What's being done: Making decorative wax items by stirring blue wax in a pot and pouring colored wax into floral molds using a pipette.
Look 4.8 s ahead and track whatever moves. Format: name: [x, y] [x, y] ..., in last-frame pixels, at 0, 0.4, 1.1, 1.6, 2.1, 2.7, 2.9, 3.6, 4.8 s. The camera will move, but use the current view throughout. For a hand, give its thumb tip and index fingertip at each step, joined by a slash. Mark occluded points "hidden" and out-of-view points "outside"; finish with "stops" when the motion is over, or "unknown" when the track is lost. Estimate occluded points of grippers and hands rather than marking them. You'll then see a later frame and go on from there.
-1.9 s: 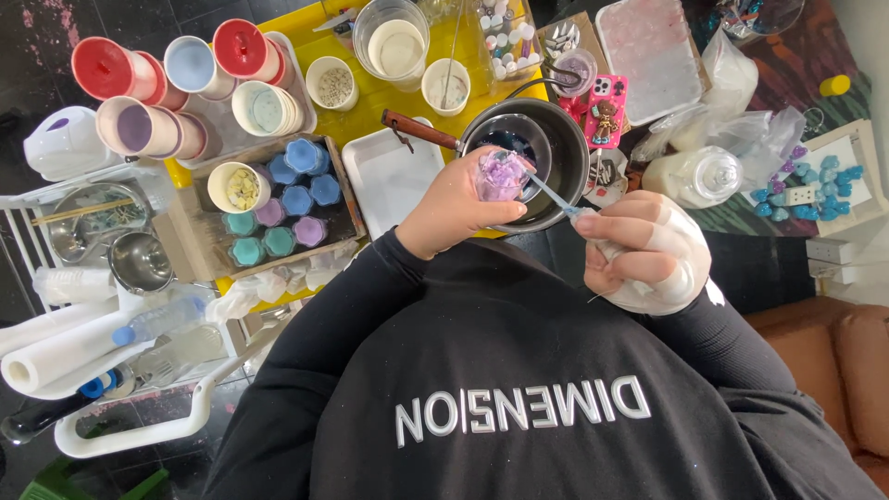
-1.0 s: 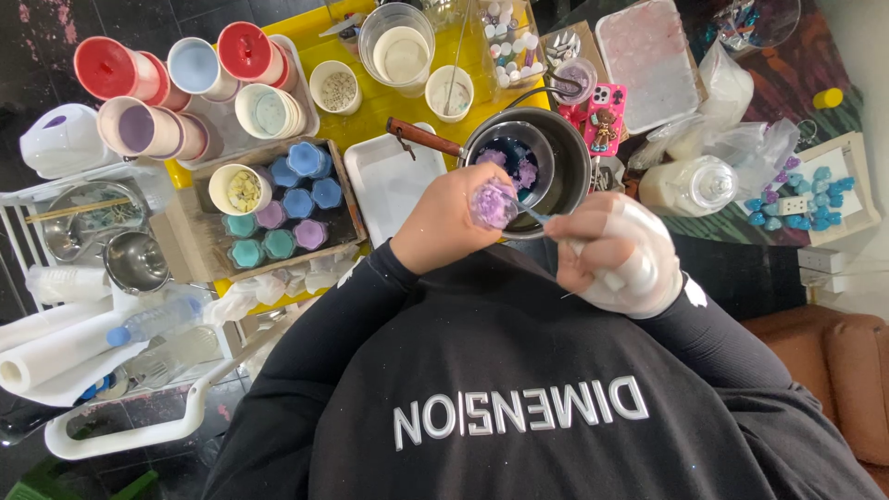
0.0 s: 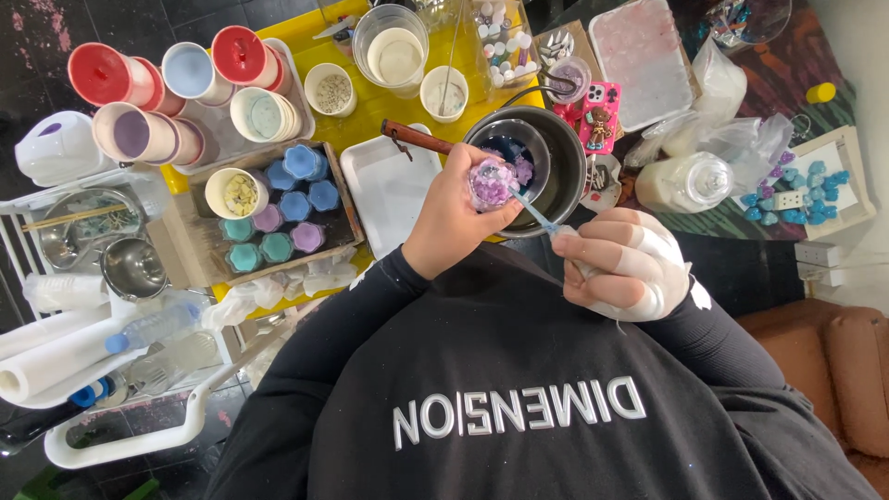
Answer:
small clear floral mold with purple wax: [492, 186] [491, 188] [501, 200] [494, 160] [498, 152] [494, 167] [488, 173] [489, 161] [483, 153]
palette knife with wrapped white handle: [558, 233] [559, 231] [574, 206] [574, 167] [583, 199] [536, 222] [543, 221] [566, 177] [558, 207]
left hand: [519, 206]/[495, 164] [517, 205]/[493, 162] [511, 222]/[501, 178] [476, 162]/[493, 136] [486, 146]/[504, 129] [473, 173]/[513, 146] [472, 178]/[506, 155] [473, 170]/[506, 145] [468, 154]/[501, 135]
right hand: [562, 251]/[590, 270] [560, 251]/[584, 267] [565, 210]/[597, 208] [586, 165]/[615, 164] [590, 211]/[615, 219] [540, 242]/[569, 253] [550, 242]/[576, 252] [577, 180]/[602, 183] [564, 224]/[593, 235]

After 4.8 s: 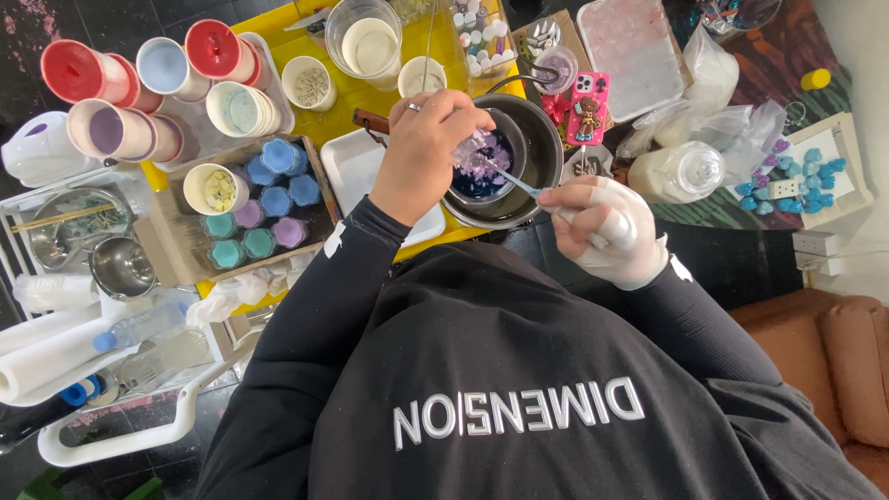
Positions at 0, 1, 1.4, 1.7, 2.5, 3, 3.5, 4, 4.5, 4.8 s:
small clear floral mold with purple wax: [469, 144] [455, 134] [430, 178] [446, 177] [464, 190] [481, 159] [480, 157] [479, 141] [478, 126] [484, 133]
palette knife with wrapped white handle: [546, 199] [550, 202] [557, 209] [602, 159] [549, 247] [530, 222] [548, 219] [536, 212] [560, 198] [525, 189]
left hand: [454, 146]/[487, 126] [444, 143]/[471, 106] [437, 186]/[442, 147] [455, 209]/[429, 143] [431, 137]/[467, 160] [451, 105]/[481, 127] [452, 104]/[479, 119] [445, 91]/[476, 101] [440, 76]/[472, 85] [441, 80]/[474, 92]
right hand: [553, 216]/[581, 226] [548, 218]/[579, 224] [555, 226]/[583, 233] [637, 158]/[659, 154] [568, 261]/[602, 270] [530, 242]/[552, 252] [557, 234]/[582, 245] [542, 231]/[568, 241] [564, 215]/[594, 228] [524, 210]/[546, 219]

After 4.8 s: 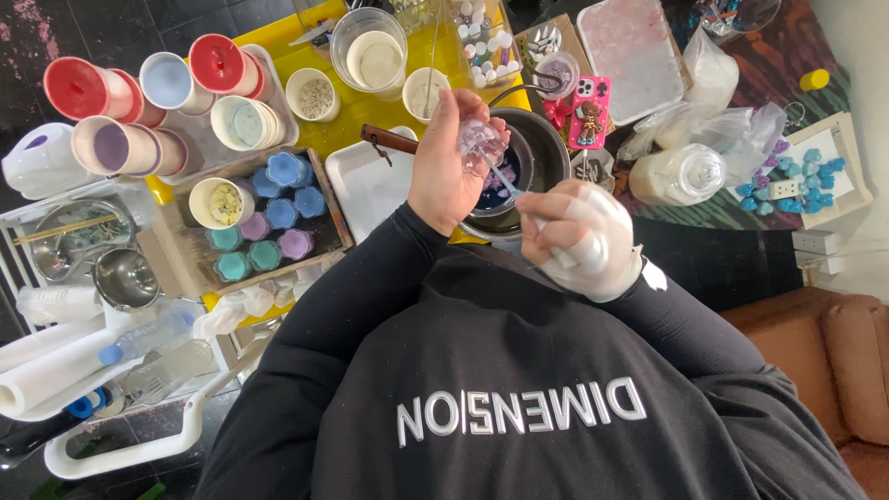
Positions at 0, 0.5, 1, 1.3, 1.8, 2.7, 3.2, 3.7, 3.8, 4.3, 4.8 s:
small clear floral mold with purple wax: [481, 143] [484, 138] [477, 131] [474, 131] [477, 123] [481, 138] [484, 144] [486, 142] [487, 146] [492, 146] [494, 147]
palette knife with wrapped white handle: [522, 199] [543, 181] [563, 190] [553, 201] [546, 167] [529, 189] [519, 194] [529, 181] [531, 188] [533, 184] [530, 192]
left hand: [438, 92]/[470, 104] [446, 94]/[471, 106] [430, 87]/[460, 95] [423, 91]/[454, 92] [426, 86]/[460, 88] [438, 90]/[471, 96] [446, 97]/[480, 104] [469, 101]/[484, 96] [473, 99]/[486, 96] [480, 100]/[501, 100] [485, 100]/[505, 101]
right hand: [522, 218]/[543, 228] [544, 193]/[576, 204] [571, 200]/[605, 208] [562, 205]/[592, 216] [549, 182]/[575, 186] [528, 206]/[549, 211] [521, 216]/[539, 217] [528, 199]/[550, 203] [529, 207]/[557, 212] [529, 195]/[558, 201] [529, 212]/[550, 213]

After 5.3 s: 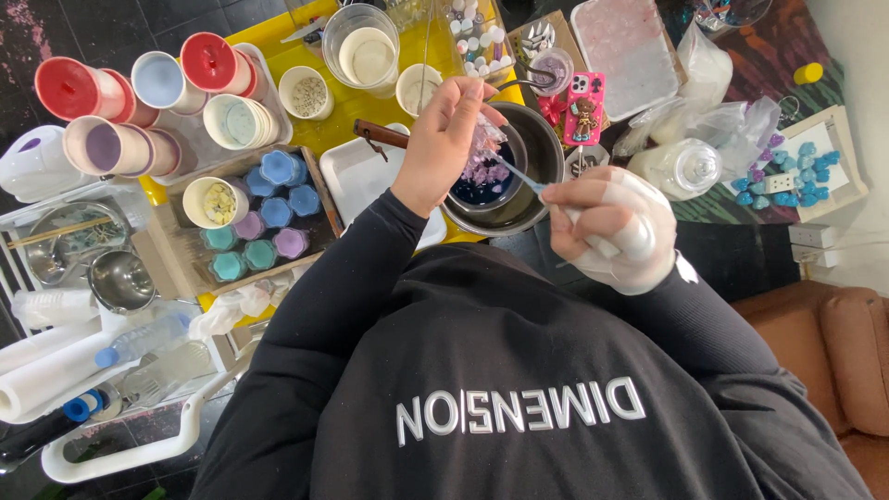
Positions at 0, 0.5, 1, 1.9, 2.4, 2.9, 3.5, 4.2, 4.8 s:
small clear floral mold with purple wax: [485, 139] [481, 134] [487, 132] [476, 131] [474, 133] [475, 136] [472, 125] [500, 121] [502, 131]
palette knife with wrapped white handle: [546, 192] [552, 206] [549, 215] [549, 186] [557, 193] [551, 190] [610, 189] [603, 165] [606, 161]
left hand: [475, 90]/[492, 94] [468, 86]/[483, 93] [480, 83]/[492, 96] [440, 82]/[472, 86] [433, 87]/[463, 92] [435, 91]/[466, 93] [425, 87]/[477, 78] [489, 136]/[492, 86] [497, 154]/[495, 95]
right hand: [549, 208]/[580, 218] [561, 221]/[589, 231] [551, 230]/[571, 236] [557, 197]/[585, 210] [567, 196]/[599, 213] [558, 196]/[590, 210] [664, 191]/[687, 192] [644, 134]/[664, 134] [645, 130]/[669, 129]

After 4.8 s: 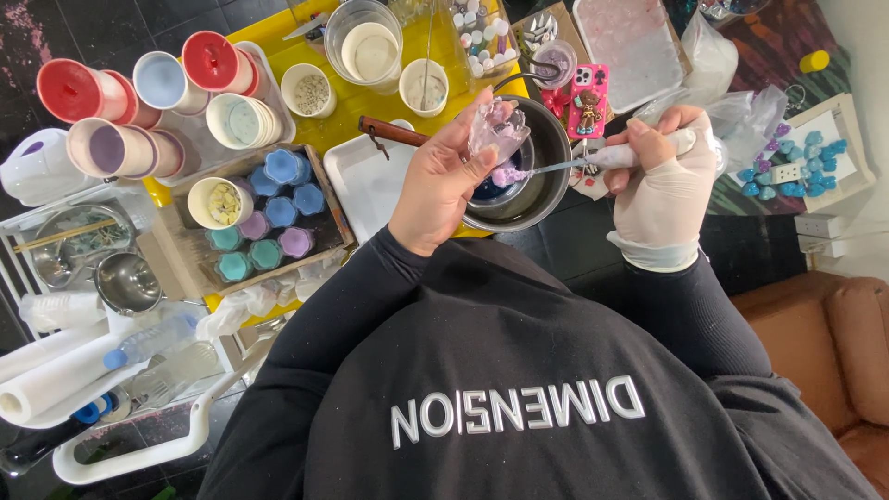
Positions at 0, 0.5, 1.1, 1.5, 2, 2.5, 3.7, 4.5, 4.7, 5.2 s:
small clear floral mold with purple wax: [497, 129] [494, 128] [498, 132] [499, 133] [494, 130] [496, 136] [489, 136] [478, 139] [482, 144] [486, 149]
left hand: [492, 153]/[490, 93] [485, 148]/[484, 91] [489, 149]/[491, 97] [491, 150]/[489, 95] [485, 146]/[486, 91] [492, 156]/[489, 97] [476, 149]/[480, 103] [475, 155]/[471, 104] [484, 164]/[478, 111] [483, 165]/[483, 115]
right hand: [642, 126]/[666, 125] [646, 124]/[670, 121] [645, 111]/[668, 110] [639, 116]/[662, 119] [646, 122]/[670, 120] [643, 112]/[667, 108] [641, 114]/[668, 107] [641, 109]/[667, 102] [642, 105]/[667, 98] [638, 114]/[662, 107]

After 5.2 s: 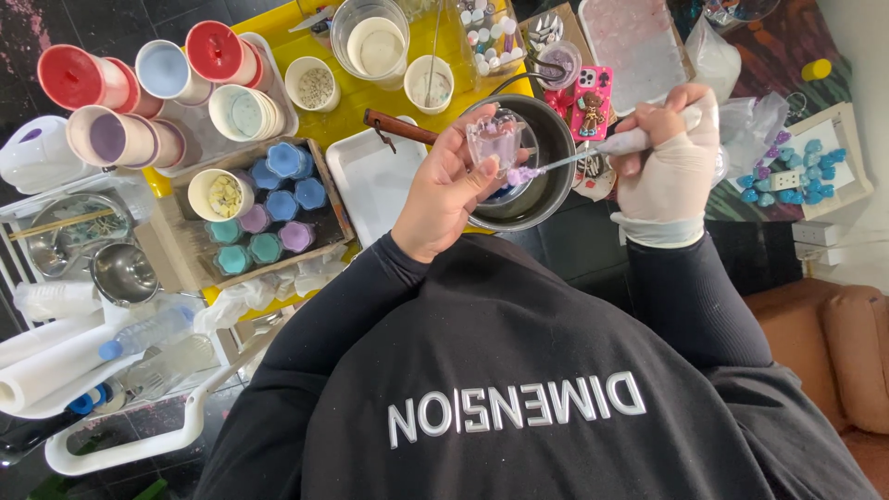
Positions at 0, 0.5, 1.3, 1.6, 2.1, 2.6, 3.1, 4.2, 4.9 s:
small clear floral mold with purple wax: [495, 143] [501, 151] [482, 135] [481, 141] [479, 138] [483, 137] [485, 138] [478, 124] [485, 150]
palette knife with wrapped white handle: [611, 146] [614, 142] [621, 143] [591, 172] [603, 172] [584, 180] [578, 184] [577, 201] [573, 216]
left hand: [491, 160]/[492, 109] [496, 166]/[502, 115] [461, 127]/[486, 101] [478, 134]/[486, 90] [478, 134]/[480, 89] [492, 139]/[490, 93] [497, 142]/[492, 93] [485, 128]/[473, 88] [457, 85]/[491, 115]
right hand: [649, 110]/[674, 103] [651, 107]/[674, 99] [677, 123]/[701, 131] [610, 178]/[649, 171] [624, 171]/[657, 179] [596, 178]/[629, 182] [587, 177]/[616, 187] [581, 193]/[611, 203] [594, 235]/[633, 254]

